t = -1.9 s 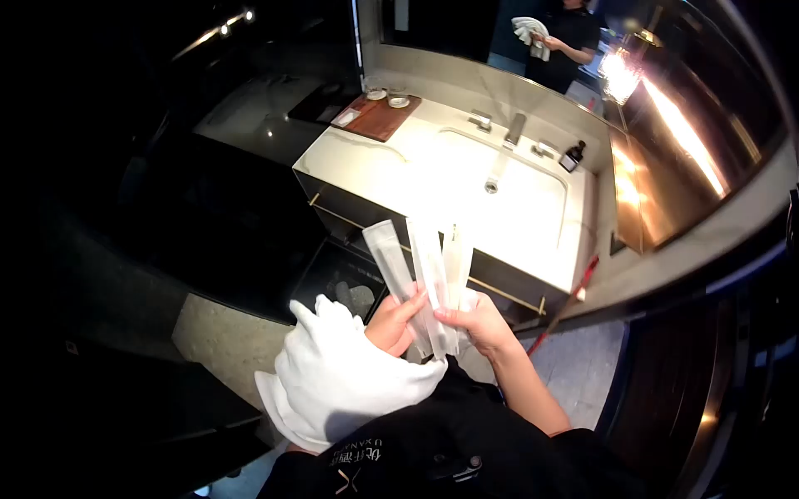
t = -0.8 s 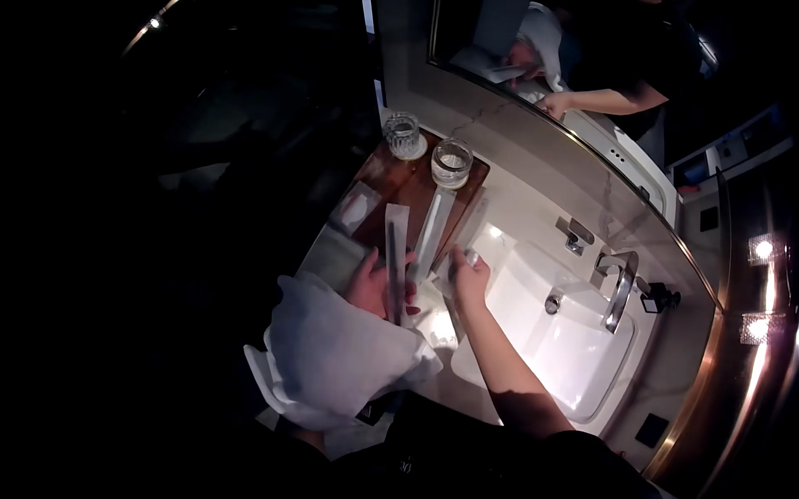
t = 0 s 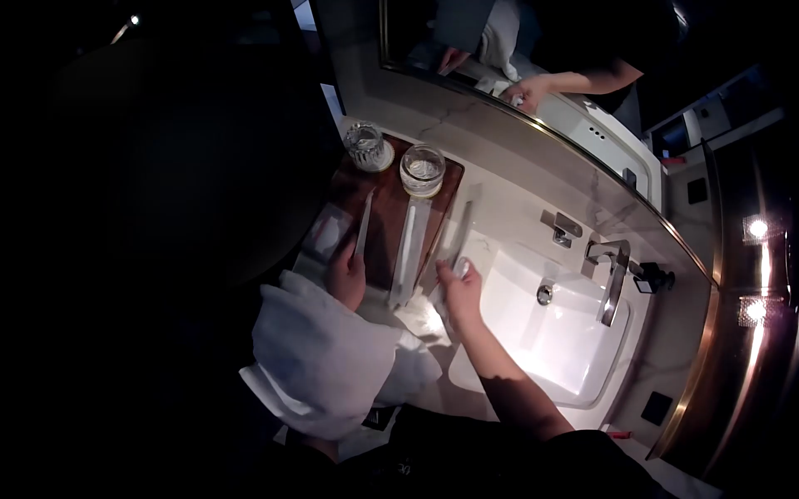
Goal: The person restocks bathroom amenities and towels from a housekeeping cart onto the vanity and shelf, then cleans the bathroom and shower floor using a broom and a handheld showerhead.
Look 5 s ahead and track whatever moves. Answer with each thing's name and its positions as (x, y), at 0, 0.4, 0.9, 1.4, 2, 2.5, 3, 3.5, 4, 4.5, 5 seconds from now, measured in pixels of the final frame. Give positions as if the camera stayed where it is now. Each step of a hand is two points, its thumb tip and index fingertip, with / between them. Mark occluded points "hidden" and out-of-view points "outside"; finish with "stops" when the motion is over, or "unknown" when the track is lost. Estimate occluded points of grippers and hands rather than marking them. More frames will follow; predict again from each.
wrapped toothbrush: (363, 230) (409, 246) (422, 228) stops
wrapped comb: (462, 237) (431, 256) (437, 267) (375, 255) (383, 239) stops
small sachet with pink stripe: hidden hidden hidden (405, 301) (391, 271) (389, 261) (349, 292) (354, 349) (362, 397) (366, 384) (357, 385)
mini toothpaste tubes: (461, 267) (430, 288) (441, 289) (408, 301) hidden hidden (372, 293) (411, 269) (336, 192) (340, 196) (340, 198)
thick white bath mat towel: (322, 359) (335, 350) (331, 350) (320, 356) (322, 356) (313, 355) (309, 369) (328, 425) (319, 458) (320, 445) (316, 447)
left hand: (364, 255)/(357, 238) (384, 261)/(380, 253) (400, 268)/(390, 252) (378, 262)/(403, 261) (352, 257)/(353, 255) (372, 269)/(379, 272) (333, 277)/(345, 286) (341, 331)/(359, 324) (340, 398)/(354, 389) (347, 382)/(361, 374) (353, 378)/(364, 370)
right hand: (440, 263)/(442, 266) (409, 285)/(409, 284) (420, 281)/(422, 280) (388, 302)/(390, 298) (380, 250)/(376, 255) (403, 238)/(387, 243) (366, 296)/(357, 275) (402, 261)/(395, 259) (332, 196)/(336, 184) (347, 186)/(355, 174) (353, 198)/(342, 186)

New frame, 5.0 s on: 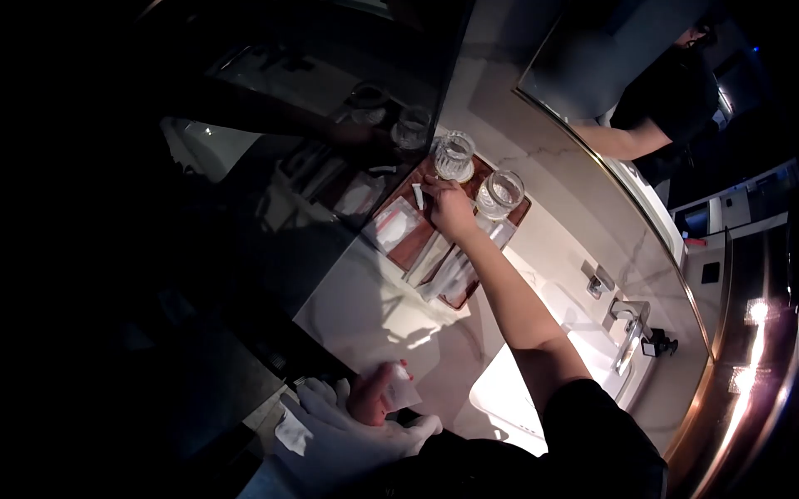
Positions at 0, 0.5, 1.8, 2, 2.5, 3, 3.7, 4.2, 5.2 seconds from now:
small sachet with pink stripe: (399, 388) (400, 391) outside outside hidden hidden hidden hidden hidden
thick white bath mat towel: (337, 447) (337, 445) outside outside hidden hidden hidden hidden hidden
left hand: (399, 380)/(409, 374) (393, 378)/(402, 371) outside outside unknown
right hand: (433, 200)/(425, 186) (415, 194)/(420, 184) outside outside unknown

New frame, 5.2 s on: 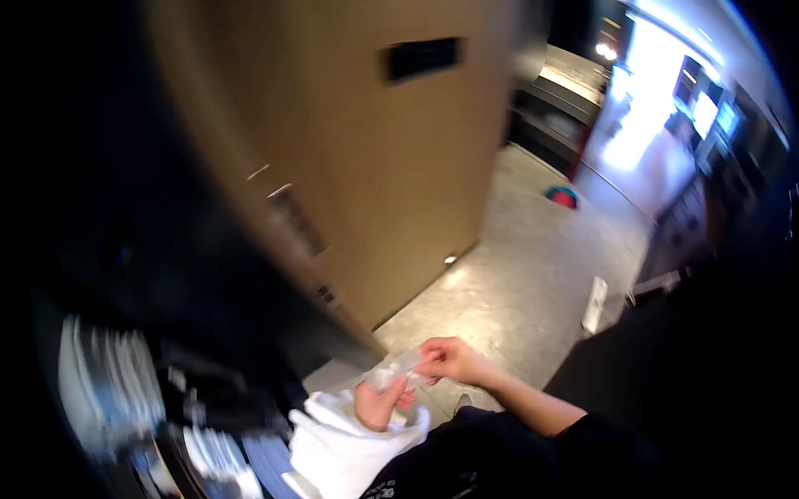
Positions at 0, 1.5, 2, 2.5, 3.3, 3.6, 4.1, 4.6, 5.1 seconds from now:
small translucent white packet: (399, 371) (556, 85) (547, 66) (522, 58) stops
thick white bath mat towel: (343, 449) (537, 84) (514, 52) (512, 46) stops
left hand: (398, 381)/(403, 381) (549, 82)/(551, 85) (534, 58)/(536, 61) (521, 52)/(524, 55) stops
right hand: (416, 370)/(414, 352) (561, 82)/(560, 83) (550, 63)/(550, 64) (523, 54)/(526, 55) (522, 58)/(523, 56) (532, 52)/(539, 50) (531, 55)/(541, 54) (534, 60)/(537, 59) (527, 58)/(530, 58)

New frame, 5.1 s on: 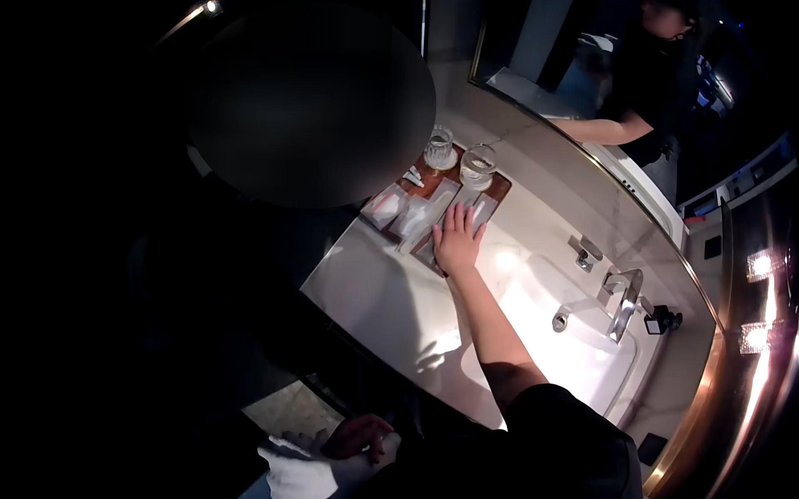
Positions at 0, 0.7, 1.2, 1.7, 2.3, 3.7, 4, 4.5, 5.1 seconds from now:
thick white bath mat towel: (302, 472) (305, 487) (305, 496) (308, 494) (422, 396) outside outside (122, 447) (125, 433)
left hand: (374, 425)/(390, 432) (370, 447)/(379, 447) (367, 450)/(377, 452) (342, 436)/(350, 439) (410, 384)/(416, 382) outside outside (127, 473)/(122, 458) (128, 457)/(129, 450)
right hand: (433, 228)/(453, 206) (401, 251)/(404, 248) (404, 229)/(412, 209) (356, 312)/(359, 279) (476, 438)/(477, 422) (238, 489)/(243, 492) (196, 480)/(205, 486) (98, 427)/(104, 433) (107, 420)/(107, 413)

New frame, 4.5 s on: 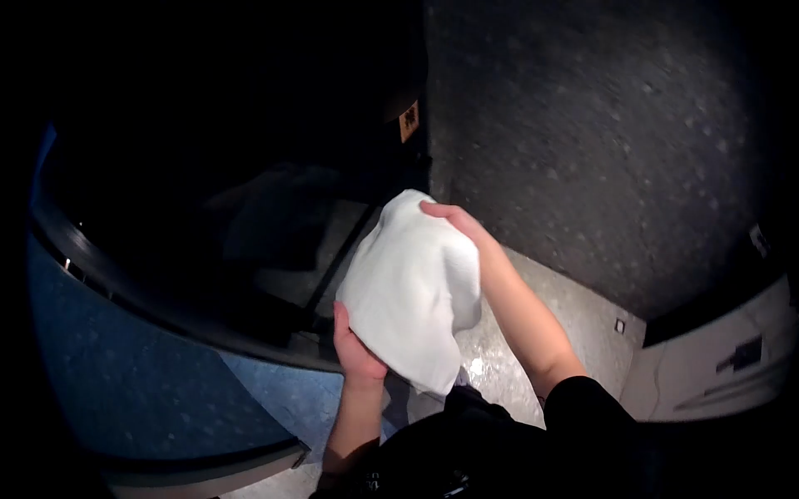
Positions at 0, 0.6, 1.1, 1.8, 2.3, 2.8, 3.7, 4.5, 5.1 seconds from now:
thick white bath mat towel: (409, 289) (393, 260) (391, 245) stops
left hand: (339, 302)/(371, 282) (350, 259)/(362, 254) (380, 261)/(372, 246) (448, 448)/(460, 436) outside unknown
right hand: (427, 204)/(408, 216) (397, 188)/(405, 183) (381, 221)/(408, 210) outside outside unknown

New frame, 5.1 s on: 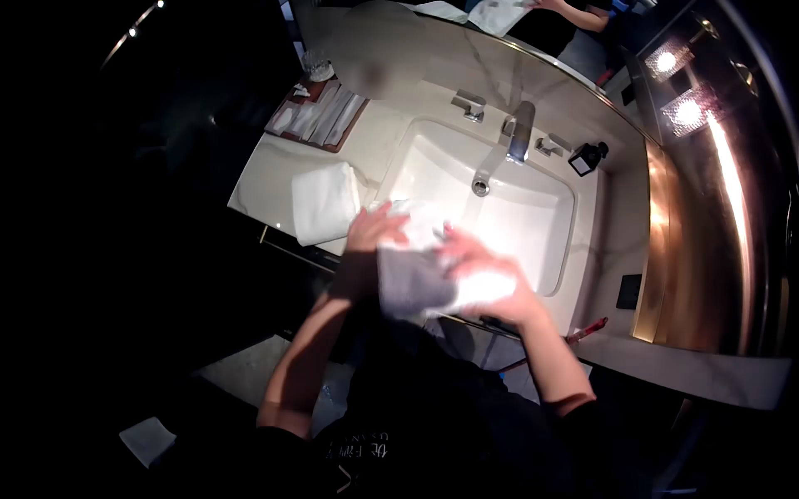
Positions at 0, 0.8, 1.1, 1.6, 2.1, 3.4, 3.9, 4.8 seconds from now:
white hand towel: (326, 203) (326, 203) (326, 203) (368, 354) (407, 325) (425, 270) stops
white hand towel: (434, 268) (398, 263) (314, 191) (370, 348) (405, 324) (423, 267) stops
red-handled broom with blue head: (577, 334) (577, 334) (577, 334) (577, 334) (577, 334) (577, 334) (577, 334) (476, 464)
left hand: (408, 261)/(405, 239) (375, 275)/(378, 289) (300, 204)/(289, 202) (354, 351)/(360, 349) (399, 325)/(390, 316) (389, 311)/(387, 306) (406, 407)/(390, 394) (398, 478)/(386, 458)
right hand: (461, 314)/(449, 275) (403, 224)/(411, 225) (318, 173)/(349, 161) (376, 337)/(382, 326) (413, 319)/(415, 315) (433, 298)/(432, 288) (459, 392)/(466, 384) (494, 409)/(494, 411)

